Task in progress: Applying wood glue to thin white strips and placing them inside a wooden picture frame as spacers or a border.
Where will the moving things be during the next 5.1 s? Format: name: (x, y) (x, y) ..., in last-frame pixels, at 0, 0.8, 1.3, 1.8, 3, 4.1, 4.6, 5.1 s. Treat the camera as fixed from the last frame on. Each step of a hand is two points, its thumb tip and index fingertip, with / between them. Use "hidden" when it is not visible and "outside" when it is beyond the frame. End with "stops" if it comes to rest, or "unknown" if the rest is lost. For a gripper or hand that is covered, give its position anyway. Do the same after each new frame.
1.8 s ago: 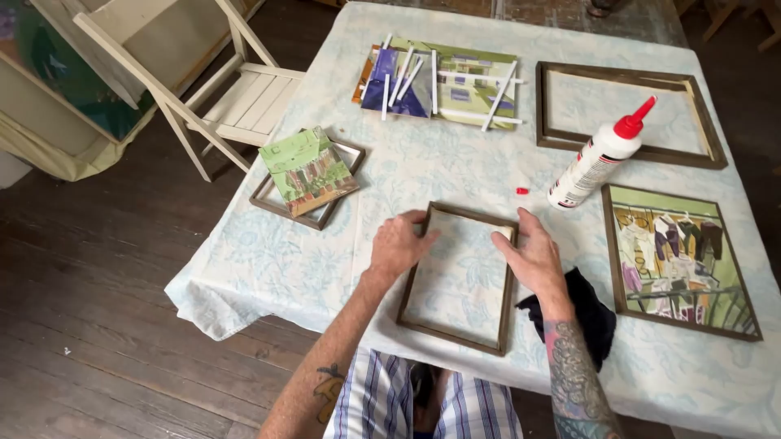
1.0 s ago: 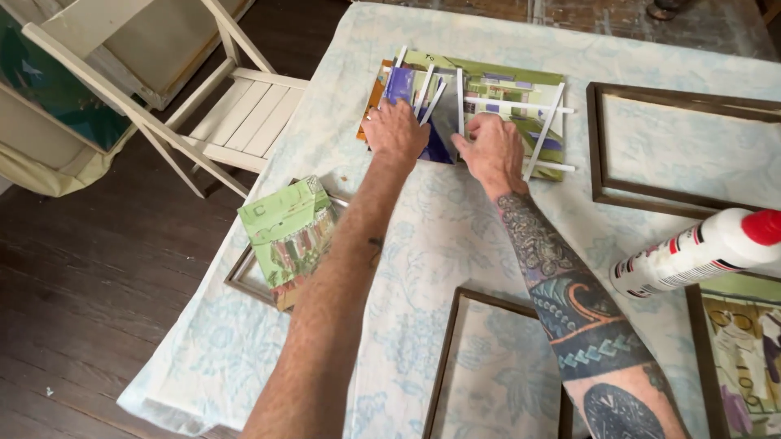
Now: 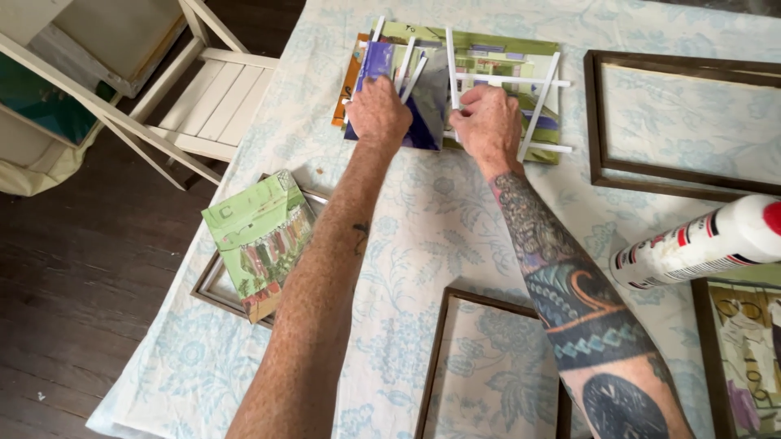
small dark wooden frame: (498, 380) (498, 380) (498, 380) (498, 380) (498, 380) (498, 399) (502, 406) (500, 409)
long thin white strip: (451, 73) (559, 260) (580, 349) (595, 372) (446, 380) (433, 370) (434, 379) (433, 382)
long thin white strip: (403, 69) (396, 70) (390, 67) (394, 84) (396, 343) stops
short thin white strip: (414, 79) (401, 76) (396, 74) (415, 72) (387, 325) stops
short thin white strip: hidden hidden hidden (386, 150) (362, 416) stops
left hand: (392, 106)/(386, 98) (382, 100)/(374, 92) (384, 107)/(374, 86) (379, 103)/(383, 94) outside/(402, 411) outside outside outside
right hand: (454, 113)/(459, 106) (584, 341)/(589, 306) (604, 427)/(612, 392) outside/(631, 418) outside/(452, 422) outside/(430, 412) outside/(435, 427) outside/(440, 420)

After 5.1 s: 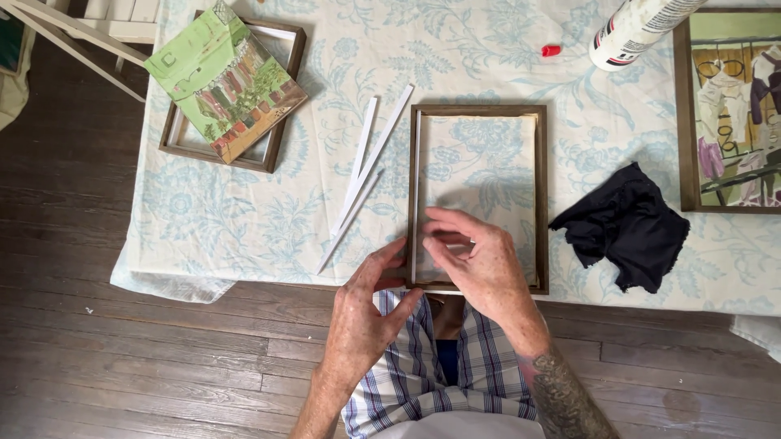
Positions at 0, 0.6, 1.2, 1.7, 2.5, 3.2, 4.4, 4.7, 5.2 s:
small dark wooden frame: (478, 199) (476, 204) (468, 231) stops
long thin white strip: (417, 198) (416, 199) (455, 201) (477, 191) (482, 263) (496, 257) (547, 266) (531, 267) (492, 262)
left hand: (420, 295)/(405, 239) (422, 296)/(396, 235) (437, 305)/(428, 273) (450, 310)/(442, 284) (478, 304)/(483, 281) (440, 290)/(445, 259) (551, 354)/(555, 305) (548, 344)/(549, 306) (504, 309)/(506, 278)
right hand: (427, 243)/(422, 214) (411, 242)/(424, 201) (447, 254)/(440, 212) (458, 263)/(450, 233) (487, 333)/(501, 294) (505, 337)/(497, 289) (570, 342)/(544, 303) (556, 336)/(549, 317) (560, 340)/(531, 327)

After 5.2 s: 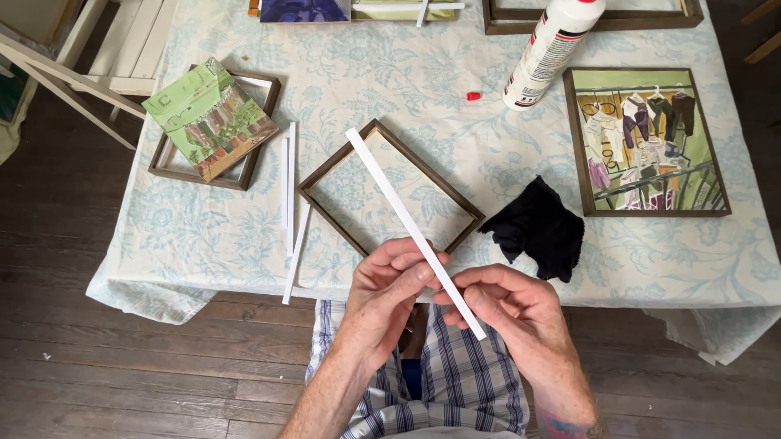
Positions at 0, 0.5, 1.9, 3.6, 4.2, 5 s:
white glue bottle with red nozzle: (550, 51) (550, 51) (566, 51) hidden (630, 336) (603, 323)
long thin white strip: (416, 234) (403, 242) (391, 264) (416, 280) (444, 286) (452, 285)
left hand: (427, 271)/(428, 247) (424, 273)/(429, 257) (393, 290)/(391, 273) (408, 302)/(414, 279) (436, 316)/(444, 289) (444, 315)/(452, 287)
right hand: (469, 291)/(450, 287) (459, 303)/(451, 288) (632, 48)/(568, 23) unknown

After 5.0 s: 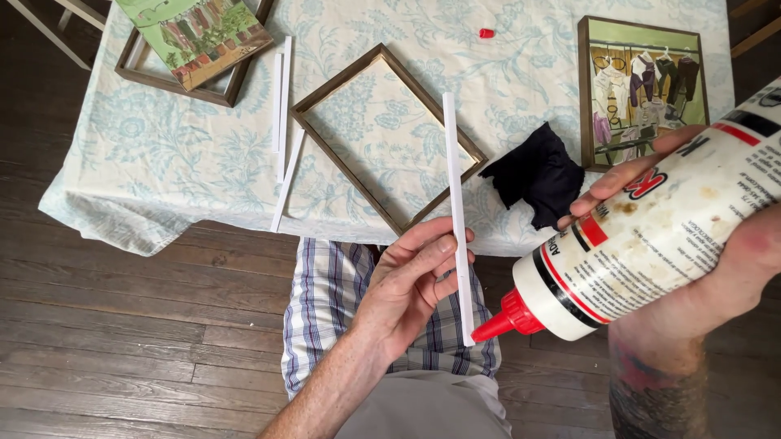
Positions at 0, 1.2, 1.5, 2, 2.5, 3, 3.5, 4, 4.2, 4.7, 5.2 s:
small dark wooden frame: (388, 140) (388, 140) (388, 140) (388, 140) (388, 140) (388, 141) (389, 141) (391, 140) (390, 141) (412, 159) (440, 167)
white glue bottle with red nozzle: (647, 232) (579, 33) (575, 38) (573, 53) stops
black cloth: (537, 173) (537, 173) (537, 173) (537, 173) (537, 173) (537, 173) (537, 173) (537, 173) (537, 173) (542, 182) (609, 187)
long thin white strip: (459, 219) (236, 135) (260, 162) (302, 170) (306, 182) (309, 170) (310, 172) (374, 193) (387, 227) (443, 262) (493, 245)
long thin white strip: (284, 109) (284, 109) (284, 109) (326, 85) (369, 171) (358, 179) (357, 177) (388, 174) (449, 79) (436, 91) (436, 91)
left hand: (449, 248)/(457, 222) (250, 170)/(246, 165) (281, 173)/(260, 186) (318, 207)/(308, 216) (349, 205)/(332, 191) (352, 195)/(328, 176) (353, 197)/(329, 177) (379, 226)/(375, 207) (370, 234)/(389, 218) (429, 246)/(447, 248) (493, 253)/(493, 237)
right hand: (777, 236)/(656, 148) (583, 59)/(551, 17) (581, 76)/(540, 21) (327, 141)/(330, 128) (369, 173)/(370, 160) (355, 174)/(354, 160) (356, 172)/(353, 157) (399, 178)/(392, 162) (455, 102)/(456, 91) (552, 211)/(552, 180) (614, 194)/(615, 179)

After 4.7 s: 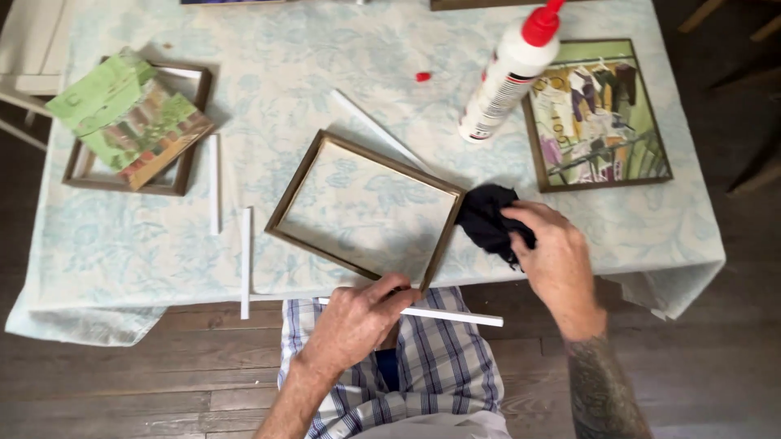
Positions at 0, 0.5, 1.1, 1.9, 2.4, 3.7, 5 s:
small dark wooden frame: (365, 212) (394, 216) (384, 226) stops
white glue bottle with red nozzle: (505, 84) (505, 84) (505, 66) (595, 257) (569, 283) (525, 310) (526, 300)
black cloth: (491, 219) (551, 221) (511, 227) stops
long thin white strip: (412, 311) (459, 285) (341, 290) (348, 304) (352, 294) (374, 292) (379, 291)
left hand: (396, 297)/(415, 296) (460, 294)/(458, 276) (336, 306)/(366, 271) (352, 344)/(367, 308) (358, 332)/(372, 300) (367, 313)/(377, 280) (371, 311)/(377, 278)
right hand: (515, 238)/(509, 207) (568, 216)/(566, 199) (534, 84)/(472, 50) (649, 278)/(605, 198) (643, 331)/(546, 226) (565, 366)/(507, 256) (562, 330)/(503, 234)

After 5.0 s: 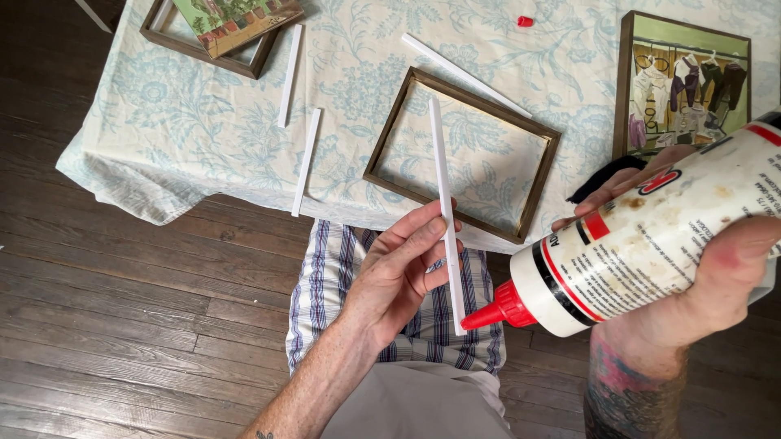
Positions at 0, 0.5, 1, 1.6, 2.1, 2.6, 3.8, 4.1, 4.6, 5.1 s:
white glue bottle with red nozzle: (647, 238) (647, 239) (654, 226) (666, 212) (681, 200) (693, 189) (754, 130) (765, 122) outside outside
long thin white strip: (447, 217) (448, 219) (453, 227) (463, 237) (475, 250) (485, 263) (492, 290) (494, 292) stops
left hand: (437, 233)/(446, 206) (438, 234)/(449, 206) (443, 243)/(454, 212) (452, 258)/(467, 224) (464, 273)/(478, 238) (470, 287)/(484, 253) (478, 317)/(500, 287) (479, 320)/(500, 292) (481, 326)/(503, 299) (482, 327)/(504, 300)
right hand: (757, 239)/(642, 166) (759, 238)/(647, 164) (768, 237)/(656, 143) outside/(690, 122) outside/(733, 106) outside/(738, 106) outside outside outside outside

